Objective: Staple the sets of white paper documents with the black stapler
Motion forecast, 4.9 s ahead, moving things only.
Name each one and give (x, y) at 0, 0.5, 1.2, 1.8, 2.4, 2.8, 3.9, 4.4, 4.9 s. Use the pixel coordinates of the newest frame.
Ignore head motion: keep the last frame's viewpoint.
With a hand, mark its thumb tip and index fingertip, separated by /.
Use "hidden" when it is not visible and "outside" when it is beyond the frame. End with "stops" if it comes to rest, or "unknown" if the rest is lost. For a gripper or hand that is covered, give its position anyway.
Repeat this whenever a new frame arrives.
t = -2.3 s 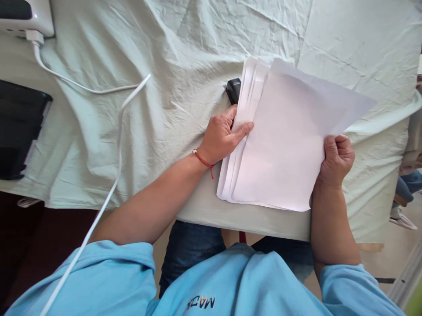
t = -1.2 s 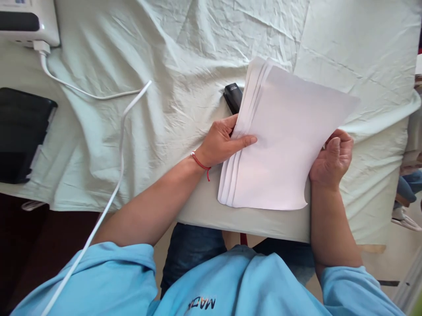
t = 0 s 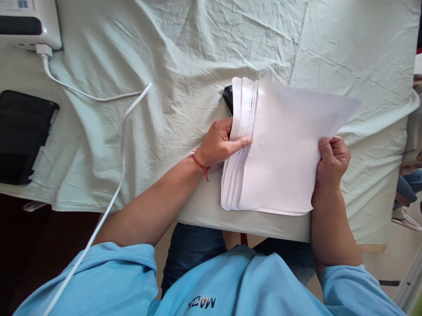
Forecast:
stack of white paper sheets: (280, 147) (279, 147) (283, 99) (309, 88) (319, 142) (314, 122) (299, 150) (315, 153) (315, 153)
black stapler: (229, 98) (229, 98) (229, 98) (229, 98) (229, 98) (229, 98) (229, 98) (237, 117) (240, 113)
left hand: (256, 142)/(250, 136) (258, 148)/(250, 140) (241, 113)/(243, 110) (239, 116)/(235, 90) (244, 124)/(234, 119) (247, 142)/(239, 125) (245, 130)/(241, 122) (241, 123)/(248, 98) (238, 124)/(248, 96)
right hand: (322, 138)/(324, 144) (320, 139)/(321, 142) (378, 150)/(332, 130) (328, 150)/(342, 157) (327, 159)/(351, 153) (315, 166)/(330, 153) (310, 185)/(313, 181) (313, 186)/(319, 188) (316, 185)/(323, 181)

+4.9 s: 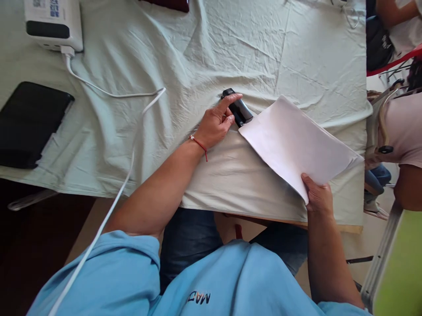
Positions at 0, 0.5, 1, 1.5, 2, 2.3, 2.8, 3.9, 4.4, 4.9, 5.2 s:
stack of white paper sheets: (298, 147) (301, 144) (308, 142) (307, 142) (301, 140) (295, 150) (279, 176) (248, 204) (245, 202) (247, 199) (247, 196)
left hand: (234, 120)/(242, 98) (237, 120)/(247, 115) (239, 121)/(248, 110) (238, 121)/(247, 115) (233, 125)/(246, 118) (232, 122)/(246, 116) (239, 126)/(243, 108) (229, 223)/(222, 214) (226, 228)/(221, 215) (210, 220)/(211, 218) (208, 214)/(194, 211)
right hand: (301, 172)/(307, 171) (301, 169)/(307, 169) (311, 170)/(317, 170) (311, 169)/(316, 169) (305, 168)/(311, 168) (299, 176)/(302, 176) (281, 207)/(282, 193) (304, 182)/(294, 183) (272, 157)/(277, 149) (270, 164)/(280, 167) (276, 160)/(279, 159)

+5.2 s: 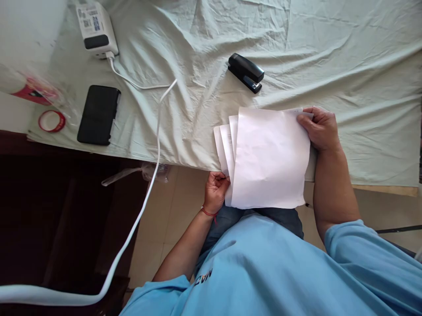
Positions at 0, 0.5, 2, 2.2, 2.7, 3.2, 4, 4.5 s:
stack of white paper sheets: (266, 159) (266, 161) (260, 169) (261, 166) (259, 166) (258, 165) (255, 167) (255, 170)
left hand: (231, 178)/(220, 179) (231, 183)/(233, 182) unknown
right hand: (293, 117)/(297, 119) (289, 122)/(295, 124) (287, 121)/(297, 124) (286, 123)/(294, 125) (282, 122)/(290, 126) (280, 120)/(288, 125) (277, 127)/(281, 128) (241, 131)/(237, 128)

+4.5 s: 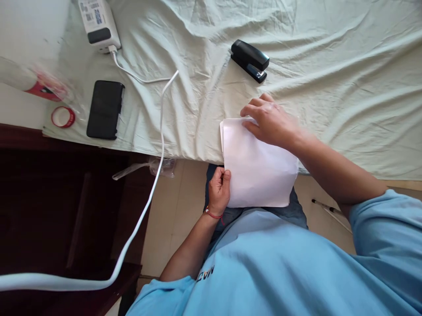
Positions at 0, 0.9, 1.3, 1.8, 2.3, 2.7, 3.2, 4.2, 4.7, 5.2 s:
left hand: (228, 170)/(228, 179) (230, 170)/(231, 179) (231, 171)/(231, 178) (232, 171)/(231, 178) (230, 171)/(226, 173) (229, 171)/(231, 176) (227, 170)/(230, 177) (235, 169)/(242, 170) (237, 168)/(247, 177) (239, 160)/(246, 162)
right hand: (245, 123)/(240, 121) (237, 123)/(239, 124) (235, 120)/(236, 121) (233, 121)/(234, 121) (234, 123)/(237, 125) (238, 120)/(237, 128) (233, 121)/(234, 129) (227, 124)/(228, 128) (283, 160)/(284, 166) (299, 199)/(293, 207)

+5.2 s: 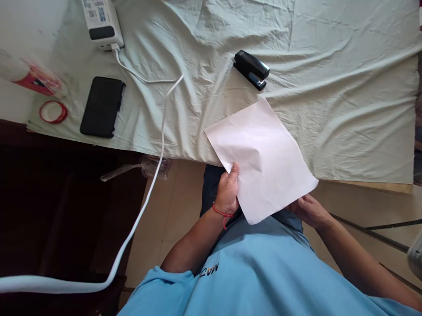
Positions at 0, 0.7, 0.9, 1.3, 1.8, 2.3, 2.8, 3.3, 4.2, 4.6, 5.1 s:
stack of white paper sheets: (260, 162) (250, 168) (251, 168) (250, 165) (249, 164) (249, 164) (253, 169) (257, 174) (283, 142) (291, 148) (288, 146)
black stapler: (251, 70) (251, 70) (251, 70) (251, 70) (251, 70) (251, 70) (251, 70) (251, 70) (251, 70) (250, 64) (229, 85)
left hand: (241, 161)/(246, 164) (231, 171)/(237, 176) (232, 172)/(238, 175) (231, 171)/(239, 174) (228, 169)/(238, 172) (227, 165)/(234, 174) (232, 169)/(233, 184) (237, 162)/(244, 172) (257, 127)/(250, 147) (269, 87)/(270, 55) (248, 87)/(238, 90)
right hand: (296, 198)/(289, 208) (241, 130)/(232, 127) (226, 128)/(220, 131) (225, 133)/(216, 130) (227, 135)/(214, 133) (223, 132)/(212, 128) (219, 138)/(223, 142) (226, 146)/(229, 150) (307, 127)/(306, 128) (306, 123)/(308, 123) (301, 122)/(299, 123)

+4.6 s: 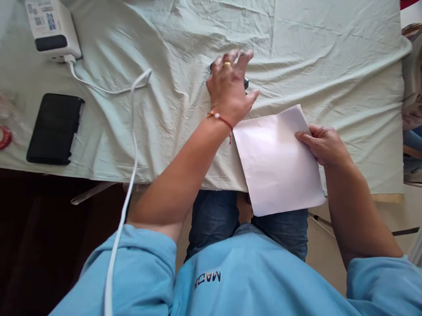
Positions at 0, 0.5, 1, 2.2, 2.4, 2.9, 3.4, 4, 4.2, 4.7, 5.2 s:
stack of white paper sheets: (278, 162) (274, 162) (259, 163) (257, 153) (258, 151) (260, 150) (265, 144) (253, 137) (252, 140) stops
black stapler: (230, 74) (207, 98) (205, 103) (204, 101) (204, 101) (204, 101) (203, 94) (203, 94) (203, 94) hidden hidden
left hand: (252, 98)/(251, 65) (229, 99)/(219, 102) (211, 107)/(205, 92) (212, 125)/(201, 98) (210, 122)/(203, 99) (204, 119)/(209, 109) (191, 114)/(196, 107) (216, 132)/(204, 138) (217, 131)/(199, 137) (212, 125)/(199, 119) (215, 131)/(210, 132)
right hand: (293, 136)/(295, 135) (286, 138)/(285, 136) (266, 132)/(265, 131) (269, 127)/(270, 127) (271, 126)/(273, 127) (273, 124)/(273, 123) (284, 120)/(285, 120) (278, 115)/(281, 113) (276, 117)/(283, 111) (279, 116)/(284, 116) (276, 116)/(282, 123)

